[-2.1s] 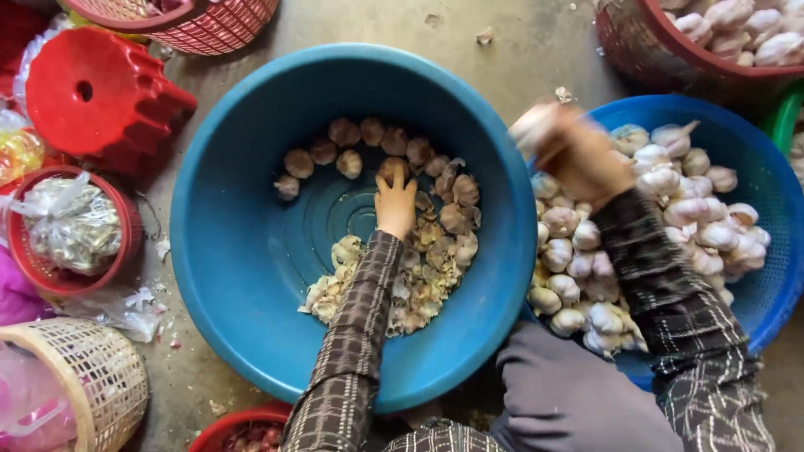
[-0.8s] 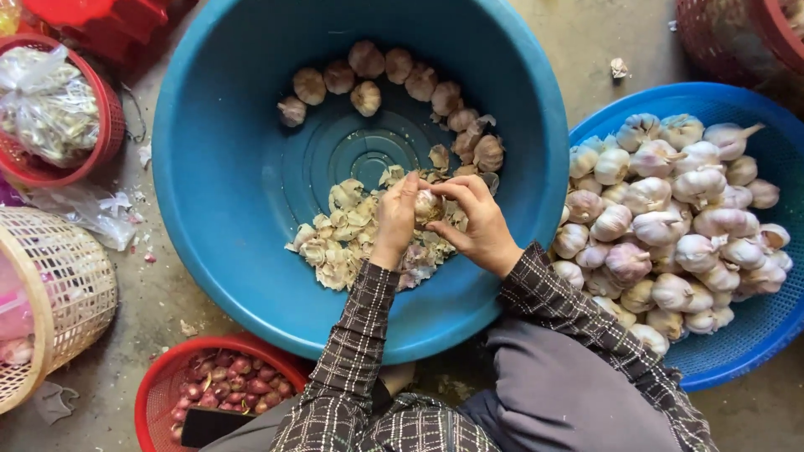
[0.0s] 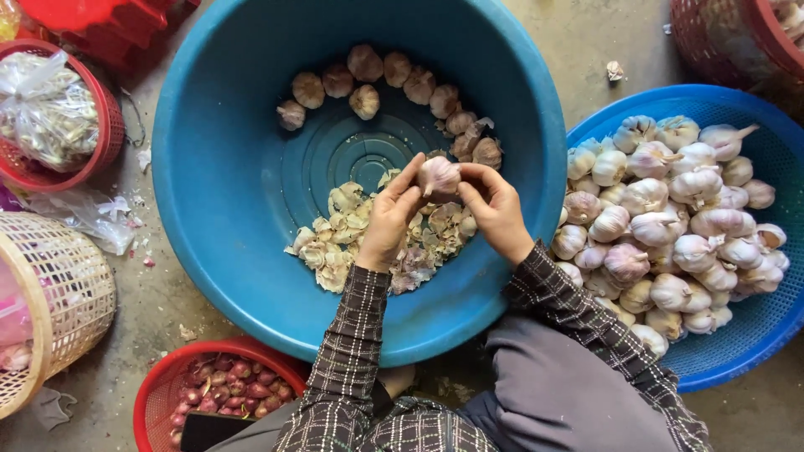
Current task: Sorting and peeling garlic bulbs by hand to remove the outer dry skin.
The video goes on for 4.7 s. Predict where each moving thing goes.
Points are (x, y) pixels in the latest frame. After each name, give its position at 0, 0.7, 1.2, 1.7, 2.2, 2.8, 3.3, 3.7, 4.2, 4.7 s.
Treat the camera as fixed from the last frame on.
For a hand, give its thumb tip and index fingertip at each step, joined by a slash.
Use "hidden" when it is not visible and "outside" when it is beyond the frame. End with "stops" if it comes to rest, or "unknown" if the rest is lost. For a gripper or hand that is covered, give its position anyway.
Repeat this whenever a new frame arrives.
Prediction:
large pinkish garlic bulb: (438, 177) (452, 202) (450, 207) (428, 208) (426, 207) (425, 196) (432, 201) (427, 193) (449, 196) (448, 194)
left hand: (420, 189)/(421, 156) (454, 208)/(458, 172) (437, 192)/(460, 167) (419, 180)/(443, 184) (417, 180)/(440, 185) (413, 175)/(437, 175) (420, 177)/(442, 180) (401, 174)/(425, 171) (433, 195)/(448, 174) (423, 191)/(438, 172)
right hand: (458, 187)/(456, 169) (461, 183)/(451, 203) (468, 190)/(460, 183) (429, 223)/(436, 202) (425, 222)/(437, 212) (427, 213)/(433, 206) (430, 218)/(435, 202) (430, 209)/(439, 213) (459, 185)/(446, 183) (477, 173)/(464, 170)

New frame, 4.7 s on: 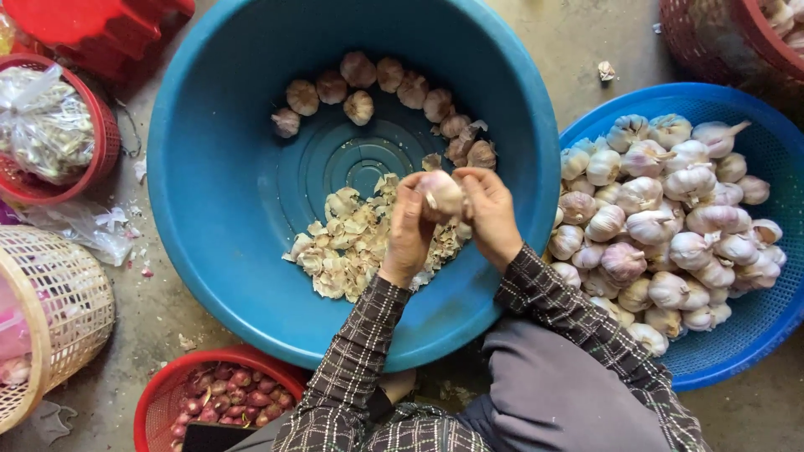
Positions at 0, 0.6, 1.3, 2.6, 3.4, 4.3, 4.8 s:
large pinkish garlic bulb: (441, 196) (445, 202) (431, 210) (415, 192) (437, 209) (444, 249) (654, 280)
left hand: (415, 193)/(430, 174) (436, 190)/(452, 224) (420, 193)/(439, 204) (397, 169)/(427, 192) (408, 182)/(434, 194) (423, 300)/(470, 288) (662, 432)/(663, 409)
right hand: (468, 174)/(456, 172) (443, 188)/(433, 180) (450, 190)/(441, 178) (444, 203)/(437, 197) (454, 186)/(443, 192) (443, 315)/(425, 298) outside/(722, 424)

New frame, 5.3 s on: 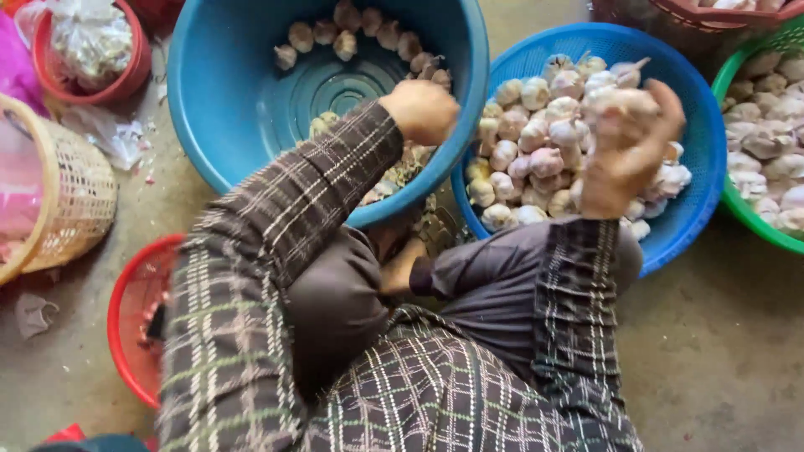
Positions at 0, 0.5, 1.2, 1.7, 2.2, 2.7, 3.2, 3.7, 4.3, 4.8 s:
large pinkish garlic bulb: (621, 116) (626, 51) stops
small white garlic bulb: hidden hidden (384, 123) (388, 108) (392, 112) (402, 117) (778, 65) hidden hidden hidden
pale pink garlic bulb: hidden (425, 98) (425, 98) (425, 98) (425, 98) (425, 98) (428, 111) (418, 121) (401, 112) (392, 112)
left hand: (436, 126)/(431, 127) (347, 181)/(362, 168) (370, 100)/(394, 110) (373, 99)/(388, 82) (386, 106)/(387, 97) (395, 85)/(402, 87) (425, 125)/(434, 95) (426, 150)/(420, 130) (391, 94)/(413, 110) (379, 77)/(411, 107)
right hand: (608, 112)/(644, 88) (538, 97)/(559, 72) (385, 118)/(391, 99) (398, 107)/(402, 91) (387, 132)/(399, 107) (404, 104)/(410, 88) (732, 89)/(695, 53) (422, 99)/(422, 84) (397, 120)/(400, 91) (399, 126)/(404, 87)

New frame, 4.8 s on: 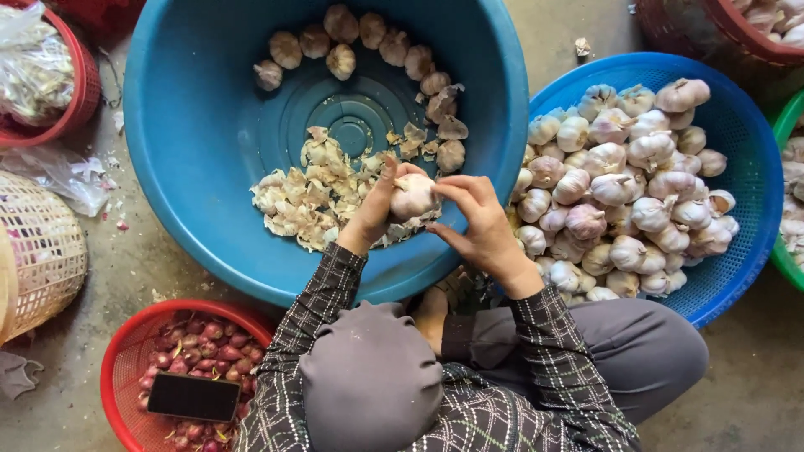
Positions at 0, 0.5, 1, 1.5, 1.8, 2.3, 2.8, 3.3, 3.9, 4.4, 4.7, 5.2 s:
pale pink garlic bulb: (413, 197) (422, 192) (432, 187) (422, 189) (425, 189) (422, 181) (423, 190) (418, 181) (450, 230) (440, 270) (411, 281) (414, 278)
left hand: (393, 153)/(431, 175) (396, 153)/(436, 172) (427, 167)/(428, 166) (420, 174)/(423, 164) (418, 174)/(424, 164) (401, 168)/(407, 157) (424, 169)/(411, 165) (403, 165)/(406, 150) (446, 223)/(440, 195) (428, 240)/(442, 212) (416, 261)/(412, 222) (430, 244)/(431, 226)
right hand: (426, 223)/(431, 183) (433, 202)/(439, 199) (428, 207)/(435, 185) (422, 214)/(436, 187) (421, 211)/(436, 193) (427, 204)/(432, 202) (418, 212)/(434, 181) (419, 203)/(434, 190) (479, 222)/(446, 188) (481, 248)/(456, 229) (426, 290)/(440, 267) (423, 284)/(429, 280)

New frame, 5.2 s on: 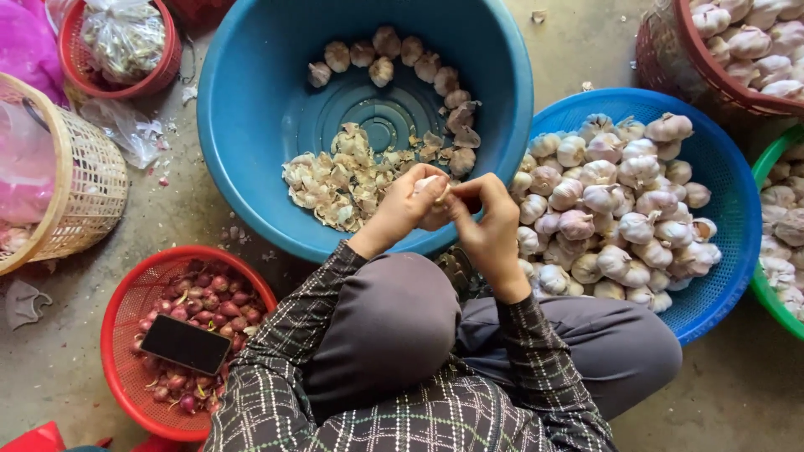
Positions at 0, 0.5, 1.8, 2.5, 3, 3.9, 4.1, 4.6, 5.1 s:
pale pink garlic bulb: (433, 198) (449, 195) (455, 175) (439, 181) (590, 103) hidden hidden hidden hidden
round tan-white garlic bulb: (462, 161) (462, 161) (462, 161) (462, 161) (462, 161) (456, 174) (457, 185) (455, 196) (438, 191)
left hand: (449, 181)/(451, 176) (450, 180)/(457, 161) (428, 186)/(425, 191) (410, 172)/(427, 199) (430, 177)/(438, 159) (444, 149)/(464, 151) (456, 170)/(469, 158) (468, 190)/(479, 165) (451, 180)/(463, 161)
right hand: (441, 199)/(447, 194) (467, 189)/(450, 171) (481, 171)/(465, 153) (458, 189)/(456, 159) (623, 124)/(604, 115) (483, 162)/(460, 166) (485, 170)/(457, 183) (479, 165)/(457, 188) (459, 183)/(460, 160)

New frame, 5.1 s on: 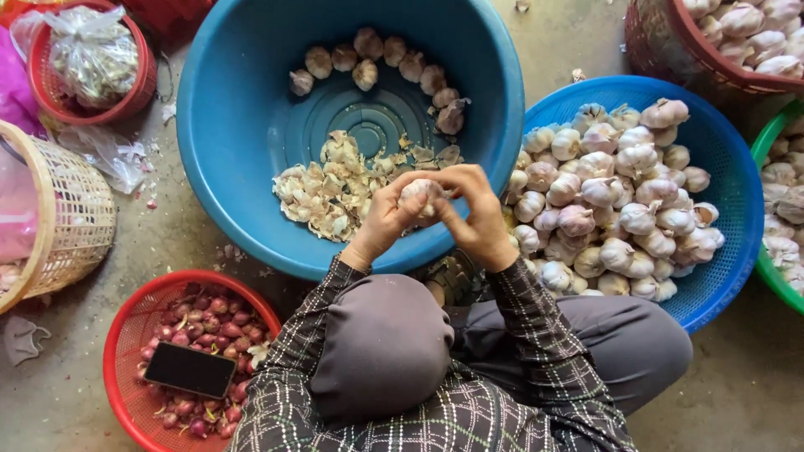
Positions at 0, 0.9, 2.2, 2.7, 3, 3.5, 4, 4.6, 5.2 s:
round tan-white garlic bulb: (421, 200) (411, 186) (424, 213) (421, 200) (418, 186) (436, 196) (429, 199) (410, 204) (425, 207)
left hand: (427, 194)/(439, 172) (405, 174)/(411, 162) (422, 190)/(438, 201) (417, 186)/(423, 185) (397, 176)/(396, 174) (424, 196)/(428, 177) (407, 192)/(426, 172) (405, 178)/(414, 182) (436, 190)/(433, 187)
right hand: (436, 197)/(434, 173) (421, 196)/(423, 196) (436, 195)/(423, 188) (444, 185)/(437, 176) (412, 199)/(427, 170) (427, 198)/(442, 170) (454, 182)/(436, 177) (418, 211)/(413, 195) (429, 216)/(416, 197)

